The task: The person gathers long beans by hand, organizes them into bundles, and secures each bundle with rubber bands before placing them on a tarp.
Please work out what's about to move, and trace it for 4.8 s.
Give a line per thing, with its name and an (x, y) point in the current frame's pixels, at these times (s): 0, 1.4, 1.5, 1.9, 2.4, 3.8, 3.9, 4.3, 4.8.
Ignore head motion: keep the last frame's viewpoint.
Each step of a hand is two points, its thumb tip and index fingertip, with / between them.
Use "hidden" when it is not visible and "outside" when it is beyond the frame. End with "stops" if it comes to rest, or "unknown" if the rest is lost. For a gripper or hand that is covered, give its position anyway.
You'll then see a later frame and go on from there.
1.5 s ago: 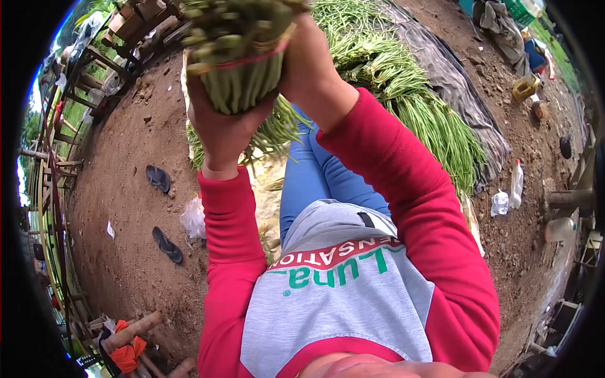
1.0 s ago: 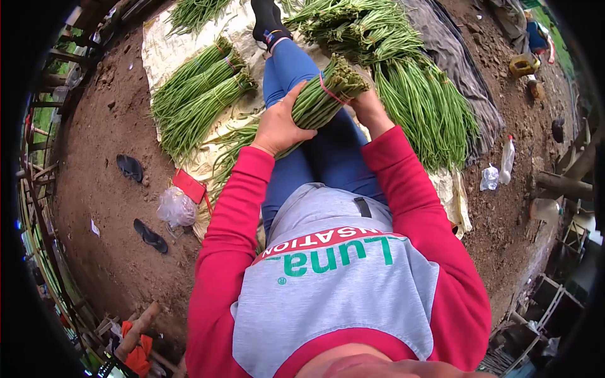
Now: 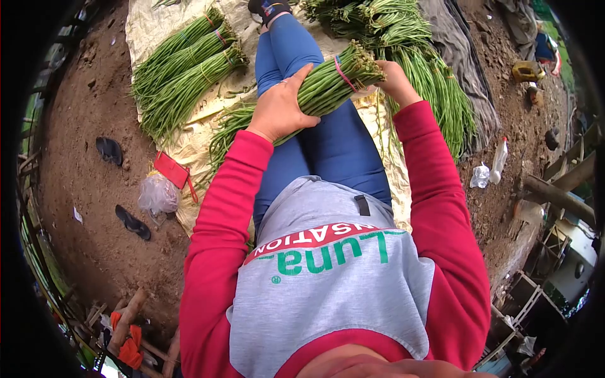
long bean bundle with pink band: (312, 93) (284, 88) (276, 79) (288, 95) (288, 106) (233, 87) (247, 73) (280, 79) (263, 82)
yellow rubber band: hidden (310, 111) (289, 134) (291, 102) (316, 71) hidden hidden hidden hidden
green rubber band: hidden hidden hidden hidden hidden hidden hidden (378, 59) (337, 66)
left hand: (316, 118)/(309, 66) (298, 114)/(275, 72) (292, 107)/(262, 62) (280, 89)/(277, 73) (277, 69)/(273, 85) (244, 82)/(222, 54) (261, 79)/(236, 45) (283, 99)/(276, 61) (274, 102)/(252, 53)
right hand: (369, 75)/(367, 69) (342, 145)/(353, 132) (300, 170)/(314, 155) (299, 99)/(313, 63) (371, 42)/(354, 26) (346, 72)/(346, 70) (353, 76)/(352, 72) (383, 52)/(381, 43) (270, 90)/(242, 25)

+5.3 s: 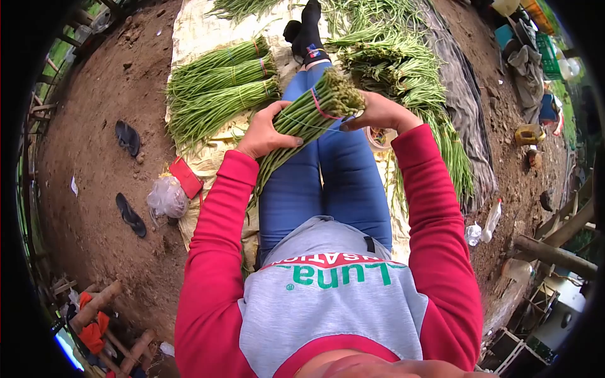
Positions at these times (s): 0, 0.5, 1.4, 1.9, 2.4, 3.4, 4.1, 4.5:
long bean bundle with pink band: (301, 121) (263, 139) (313, 134) (298, 143) (291, 125) (431, 95) (420, 90) (414, 84)
green rubber band: (323, 126) (277, 86) (330, 101) (284, 144) hidden hidden (407, 101) (399, 93)
left hand: (298, 140)/(295, 107) (333, 168)/(321, 115) (309, 94)/(301, 120) (277, 127)/(277, 97) (299, 162)/(290, 109) (411, 103)/(426, 80) (380, 80)/(384, 67) (366, 89)/(371, 76)
right hand: (343, 131)/(336, 105) (280, 107)/(263, 93) (394, 74)/(351, 87) (336, 131)/(328, 127) (315, 122)/(309, 113) (462, 68)/(469, 10) (423, 67)/(441, 6) (426, 57)/(443, 5)

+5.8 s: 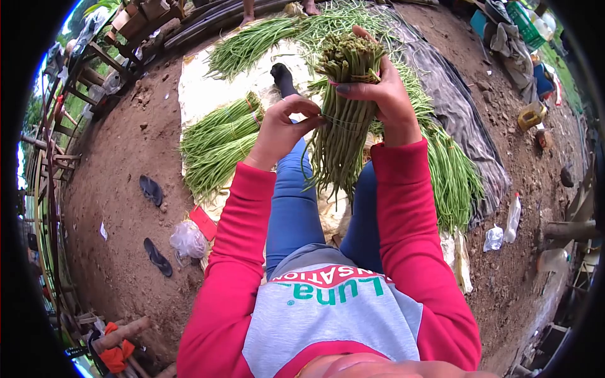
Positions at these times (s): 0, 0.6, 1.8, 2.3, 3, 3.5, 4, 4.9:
long bean bundle with pink band: (344, 118) (334, 111) (305, 109) (181, 94) (217, 123) stops
green rubber band: (340, 123) hidden hidden hidden (229, 114) (229, 114) hidden hidden
left hand: (323, 122)/(319, 112) (336, 104)/(279, 45) (334, 152)/(289, 113) (181, 112)/(150, 100) (255, 158)/(251, 140) (245, 150)/(241, 128) (263, 149)/(255, 138) (394, 142)/(392, 143)
right hand: (343, 92)/(354, 34) (322, 80)/(347, 33) (257, 151)/(289, 54) (309, 152)/(303, 111) (318, 168)/(310, 140) (321, 169)/(313, 141) (408, 165)/(412, 152) (407, 139)/(419, 137)

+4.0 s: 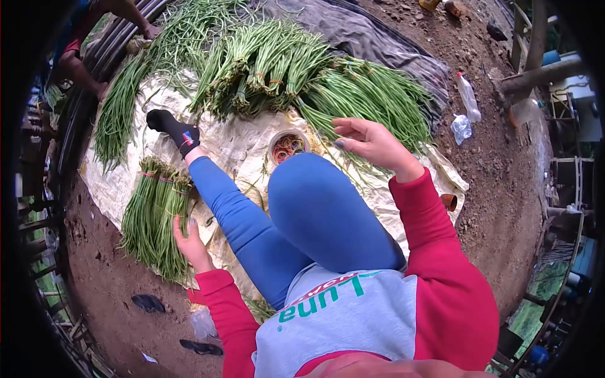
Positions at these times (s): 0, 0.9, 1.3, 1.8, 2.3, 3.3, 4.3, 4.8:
long bean bundle with blue band: hidden (347, 117) (349, 102) (451, 128) (462, 238) (279, 307) (276, 249) (279, 250)
small bunch of long beans: hidden hidden hidden hidden hidden hidden (347, 114) (361, 122)
left hand: (192, 219)/(177, 213) (308, 102)/(306, 104) (333, 88)/(332, 89) (456, 97)/(445, 81) (462, 215)/(460, 188) (211, 321)/(187, 302) (195, 308)/(193, 301) (200, 303)/(197, 295)
right hand: (339, 144)/(335, 123) (319, 94)/(331, 82) (340, 88)/(338, 78) (481, 107)/(480, 89) (476, 211)/(472, 178) (223, 314)/(193, 287) (325, 113)/(334, 105) (351, 115)/(350, 106)

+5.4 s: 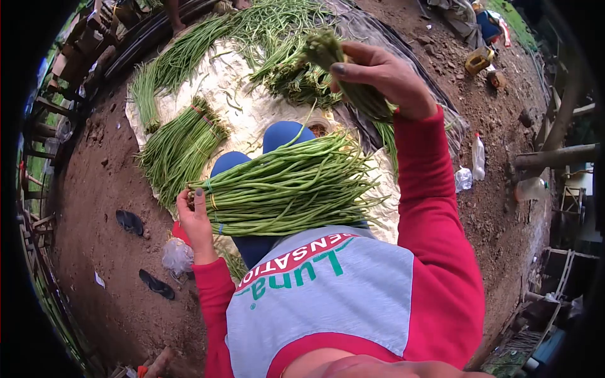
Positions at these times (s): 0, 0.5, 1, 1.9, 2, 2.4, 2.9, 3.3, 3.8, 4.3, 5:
long bean bundle with blue band: (284, 192) (258, 206) (248, 200) (105, 154) (160, 169) (238, 170) (244, 156) (234, 155) (236, 160) (239, 157) (240, 153)
small bunch of long beans: (357, 87) (242, 177) hidden hidden hidden hidden hidden hidden hidden hidden hidden
left hand: (198, 190)/(192, 189) (219, 242)/(207, 216) (248, 228)/(238, 204) (150, 141)/(102, 82) (216, 154)/(195, 97) (284, 172)/(275, 128) (270, 171)/(257, 129) (264, 167)/(247, 127) (266, 169)/(250, 129) (268, 165)/(253, 125) (272, 163)/(257, 119)
right hand: (336, 72)/(320, 63) (205, 181)/(213, 174) (202, 195)/(202, 169) (192, 33)/(141, 48) (287, 66)/(218, 79) (311, 102)/(304, 102) (309, 138)/(309, 136) (309, 136)/(308, 136) (322, 122)/(322, 123) (323, 122)/(323, 123) (328, 121)/(327, 121)

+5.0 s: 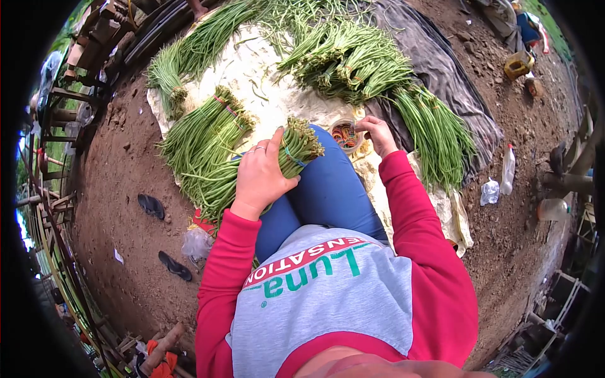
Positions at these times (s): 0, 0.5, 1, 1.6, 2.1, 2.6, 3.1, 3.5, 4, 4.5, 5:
long bean bundle with blue band: (260, 165) (264, 163) (265, 163) (249, 174) (262, 175) (226, 195) (231, 193) (258, 196) (233, 206) (108, 209) (273, 56)
pale green rubber band: (354, 127) (356, 130) (350, 123) (311, 151) (286, 172) (255, 163) (289, 164) (257, 184) (247, 207) (247, 145) outside
left hand: (294, 176)/(279, 129) (296, 174)/(282, 130) (299, 173)/(284, 126) (303, 174)/(293, 130) (275, 190)/(264, 143) (301, 166)/(279, 138) (255, 142)/(261, 147) (238, 156)/(245, 133) (269, 221)/(223, 189) (150, 259)/(91, 155) unknown
right hand: (358, 126)/(357, 126) (361, 123)/(359, 123) (352, 130)/(346, 80) (299, 168)/(269, 99) (315, 167)/(319, 154) (213, 192)/(233, 178) (318, 127)/(303, 126) (270, 149)/(261, 156) (257, 138)/(225, 163) (182, 269)/(77, 137) outside

